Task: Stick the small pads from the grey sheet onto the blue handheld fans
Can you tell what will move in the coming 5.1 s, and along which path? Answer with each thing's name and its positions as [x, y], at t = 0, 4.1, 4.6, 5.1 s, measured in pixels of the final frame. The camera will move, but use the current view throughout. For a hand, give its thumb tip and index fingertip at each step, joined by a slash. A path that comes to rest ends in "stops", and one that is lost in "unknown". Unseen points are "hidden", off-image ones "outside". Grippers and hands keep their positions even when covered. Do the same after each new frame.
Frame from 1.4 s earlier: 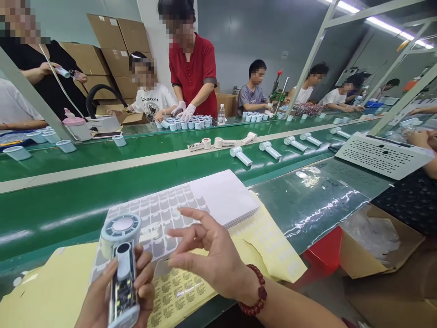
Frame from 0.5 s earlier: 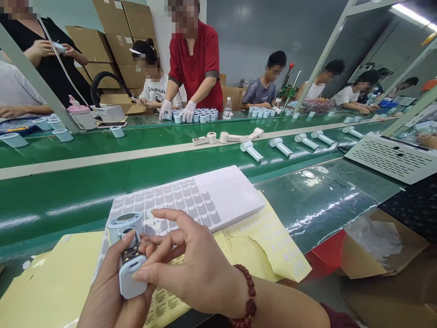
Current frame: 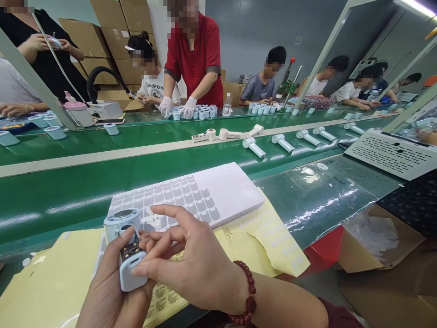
light blue handheld fan: [128, 249] [113, 175] stops
light blue handheld fan: hidden outside [64, 200] [119, 248]
small grey pad: hidden hidden [206, 189] [121, 286]
left hand: [137, 235]/[137, 226] outside [55, 202]/[79, 196] [121, 233]/[128, 226]

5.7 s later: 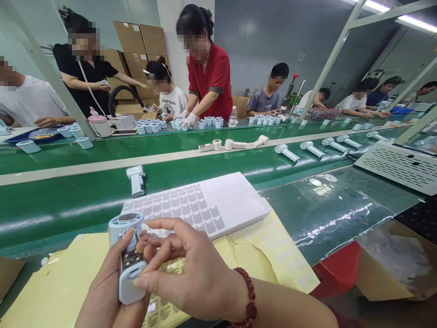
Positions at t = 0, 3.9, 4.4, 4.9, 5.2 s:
light blue handheld fan: [130, 255] [130, 179] stops
light blue handheld fan: hidden hidden hidden [120, 241] [133, 257]
small grey pad: hidden hidden hidden [181, 256] [138, 291]

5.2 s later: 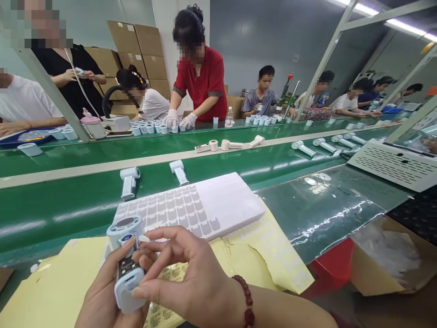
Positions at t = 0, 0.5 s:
left hand: [136, 248]/[137, 241] [131, 239]/[128, 236]
right hand: [114, 327]/[145, 238] outside/[138, 241]

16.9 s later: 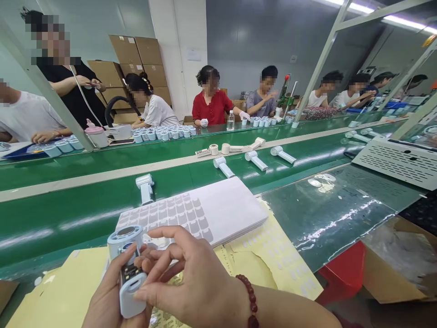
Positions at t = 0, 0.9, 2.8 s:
right hand: [117, 326]/[144, 237] [115, 320]/[141, 238] [136, 304]/[148, 297]

